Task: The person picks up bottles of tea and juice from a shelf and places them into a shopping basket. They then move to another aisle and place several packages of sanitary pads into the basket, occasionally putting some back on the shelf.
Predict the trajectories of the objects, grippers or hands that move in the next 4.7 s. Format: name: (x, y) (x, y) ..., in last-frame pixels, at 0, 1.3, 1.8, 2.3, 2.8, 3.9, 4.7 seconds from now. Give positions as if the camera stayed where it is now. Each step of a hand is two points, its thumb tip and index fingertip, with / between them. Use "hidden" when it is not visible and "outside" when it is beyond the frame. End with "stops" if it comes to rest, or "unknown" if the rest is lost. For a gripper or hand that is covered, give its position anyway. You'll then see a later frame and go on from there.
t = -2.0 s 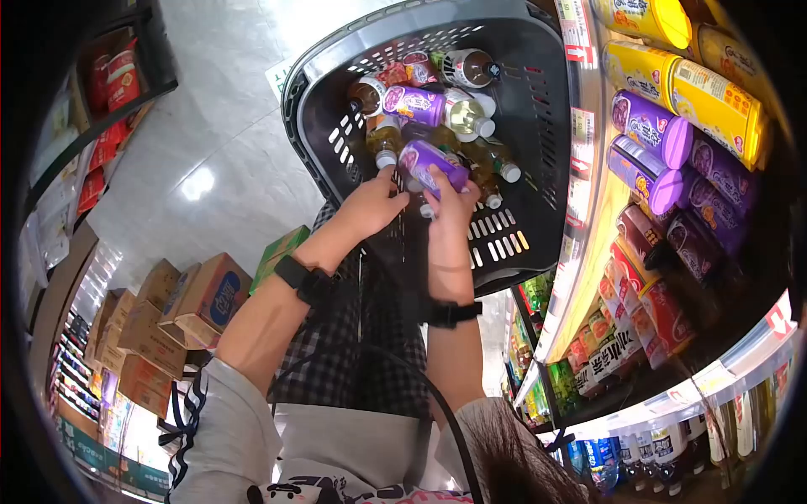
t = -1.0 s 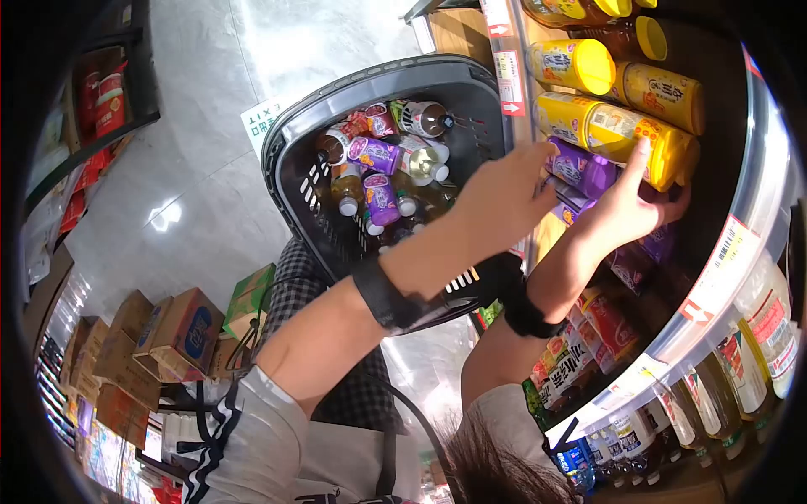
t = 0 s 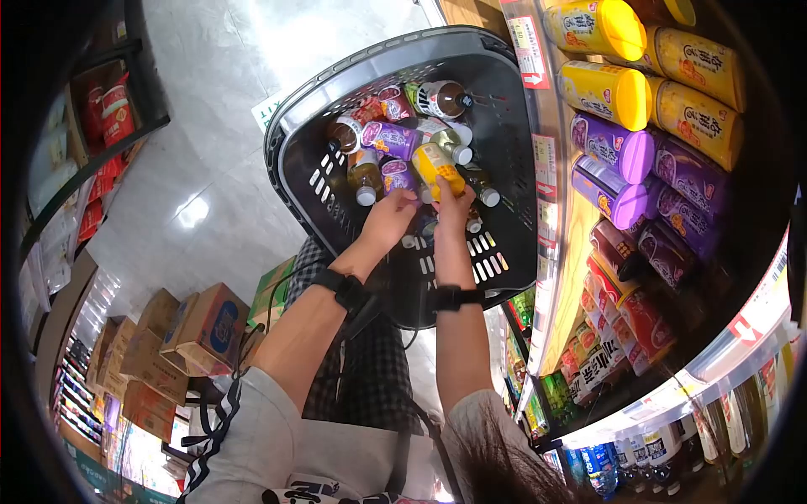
yellow milk tea cup: (595, 28) (596, 15) (469, 208) (459, 208) stops
black shopping basket: (401, 174) (401, 174) (401, 174) (401, 174) (401, 174) (416, 182) (423, 202)
left hand: (408, 209)/(412, 198) (440, 166)/(440, 146) (423, 188)/(428, 173) (422, 221)/(428, 208) (428, 238)/(432, 226) (312, 194)/(306, 161) (367, 265)/(322, 235)
right hand: (440, 177)/(460, 181) (578, 4)/(653, 5) (487, 213)/(487, 213) (462, 201)/(468, 218) (460, 201)/(475, 197) (443, 313)/(488, 316) (413, 301)/(432, 289)

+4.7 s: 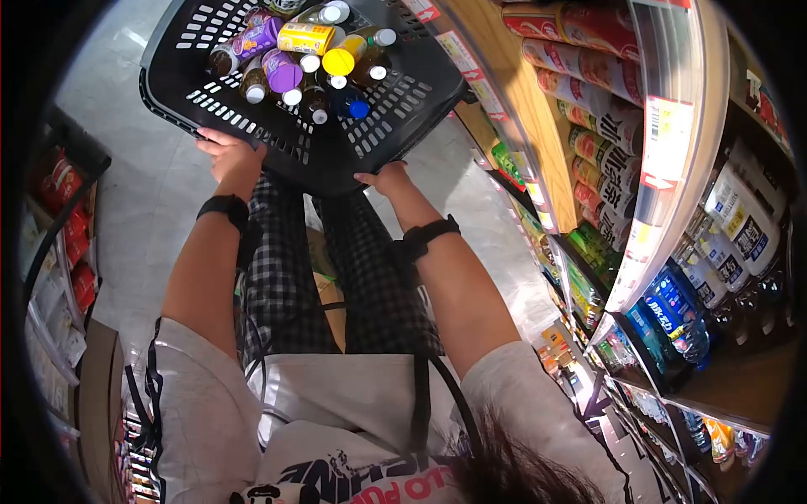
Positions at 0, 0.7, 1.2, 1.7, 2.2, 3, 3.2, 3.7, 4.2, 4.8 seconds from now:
black shopping basket: (306, 69) (307, 72) (295, 60) (285, 61) (320, 83) (311, 76) stops
left hand: (263, 143)/(199, 129) (261, 135)/(198, 124) (258, 144)/(198, 127) (260, 148)/(200, 133) (248, 134)/(192, 120) (347, 248)/(332, 220) (383, 369)/(374, 338) outside outside outside
right hand: (354, 177)/(378, 163) (346, 181)/(376, 169) (350, 181)/(377, 163) (354, 181)/(368, 162) (345, 177)/(359, 163) (529, 272)/(532, 252) (523, 304)/(525, 287) (584, 364)/(598, 344) (617, 440)/(626, 432) outside

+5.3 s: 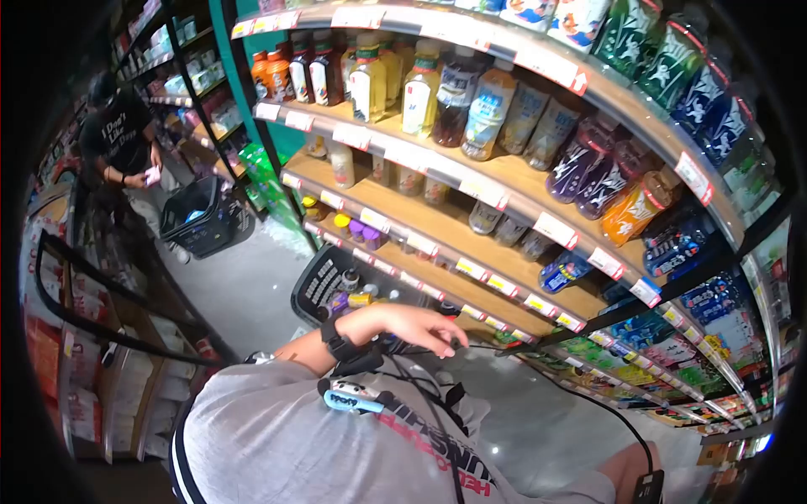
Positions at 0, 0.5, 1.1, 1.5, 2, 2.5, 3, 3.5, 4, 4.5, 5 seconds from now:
amber tea bottle with light blue label: (489, 111) (489, 111) (489, 111) (489, 111) (489, 111) (503, 111) (499, 134) (502, 153) (453, 197) (379, 299) (328, 309)
left hand: (450, 355)/(466, 347) (426, 321)/(437, 315) (382, 297)/(390, 291) (377, 256)/(381, 245) (482, 121)/(490, 84) (524, 116)/(525, 83) (516, 149)/(516, 105) (510, 174)/(501, 128) (479, 215)/(454, 162) (371, 306)/(376, 281) (330, 311)/(336, 296)
right hand: outside (576, 350)/(572, 330) (487, 317)/(503, 296) (506, 293)/(515, 277) (517, 190)/(520, 173) (495, 117)/(508, 110) (490, 146)/(520, 127) (497, 162)/(516, 135) (480, 184)/(482, 152) (396, 297)/(392, 281) (342, 304)/(345, 313)

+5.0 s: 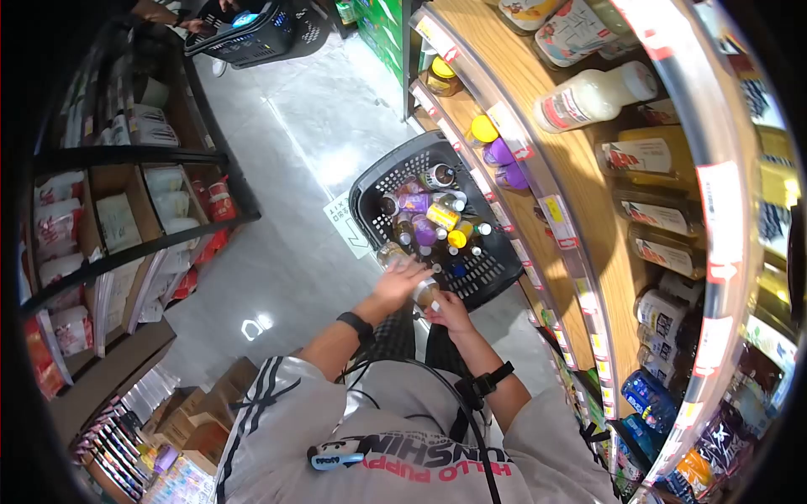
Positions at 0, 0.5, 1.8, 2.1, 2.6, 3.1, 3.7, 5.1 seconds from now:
amber tea bottle with light blue label: (407, 273) (410, 229) hidden hidden hidden hidden hidden hidden
left hand: (411, 287)/(430, 271) (377, 293)/(376, 279) (545, 368)/(565, 342) (659, 481)/(696, 469) unknown
right hand: (434, 290)/(431, 296) (419, 237)/(426, 233) (602, 387)/(612, 376) (682, 457)/(693, 447) unknown

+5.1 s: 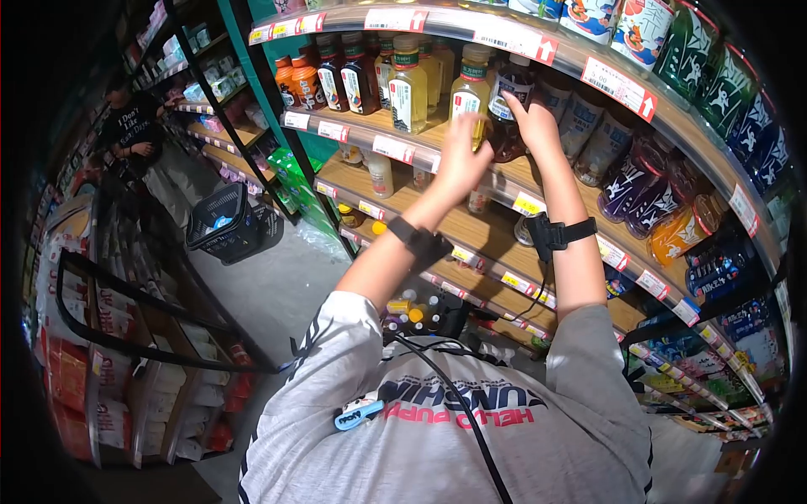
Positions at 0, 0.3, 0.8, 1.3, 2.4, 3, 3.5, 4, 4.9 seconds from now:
yellow tea bottle with green neck: (469, 98) (470, 102) (461, 106) (447, 147) (403, 338) (381, 303) (367, 304) stops
left hand: (487, 147)/(482, 118) (485, 105)/(455, 65) (482, 121)/(460, 85) (457, 162)/(445, 121) (388, 344)/(385, 329) (354, 342)/(353, 340) (353, 351)/(352, 351) (346, 329)/(343, 325) (556, 321)/(569, 285)
right hand: (503, 97)/(520, 102) (487, 129)/(498, 107) (473, 157)/(483, 132) (448, 177)/(440, 134) (399, 331)/(410, 334) (373, 300)/(385, 303) (366, 302)/(364, 309) (403, 328)/(402, 329) (583, 361)/(587, 353)

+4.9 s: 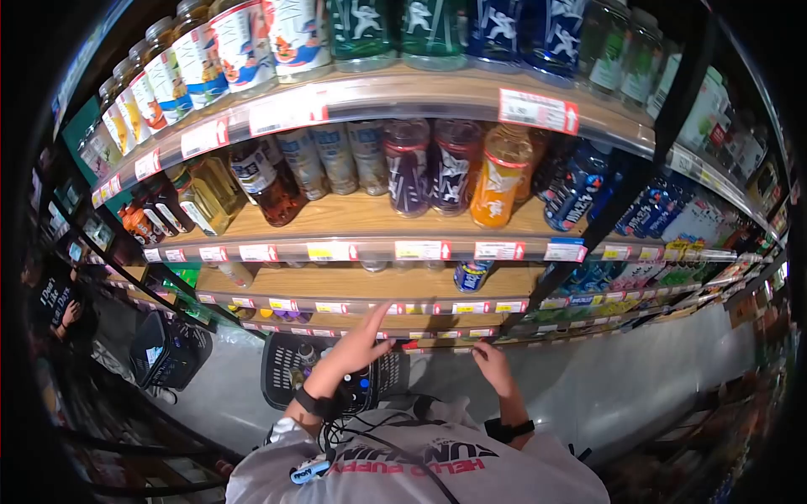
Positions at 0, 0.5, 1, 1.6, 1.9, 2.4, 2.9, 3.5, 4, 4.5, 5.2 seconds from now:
orange drink bottle: (501, 176) (502, 176) (530, 211) (400, 340) (355, 384) (335, 387) (344, 395) (340, 377) stops
left hand: (392, 343)/(389, 304) (494, 225)/(475, 179) (498, 257)/(488, 199) (387, 370)/(375, 306) (350, 395)/(349, 366) (328, 403)/(323, 392) (326, 426)/(327, 425) (325, 425)/(325, 424) (312, 413)/(311, 411) (299, 433)/(301, 423) (339, 433)/(340, 435)
right hand: (475, 353)/(477, 343) (501, 174)/(539, 152) (501, 224)/(542, 183) (379, 368)/(373, 318) (349, 375)/(351, 363) (320, 388)/(325, 377) (335, 394)/(339, 391) (326, 374)/(326, 367) (352, 385)/(352, 382) (430, 348)/(430, 348) (435, 366)/(436, 367)

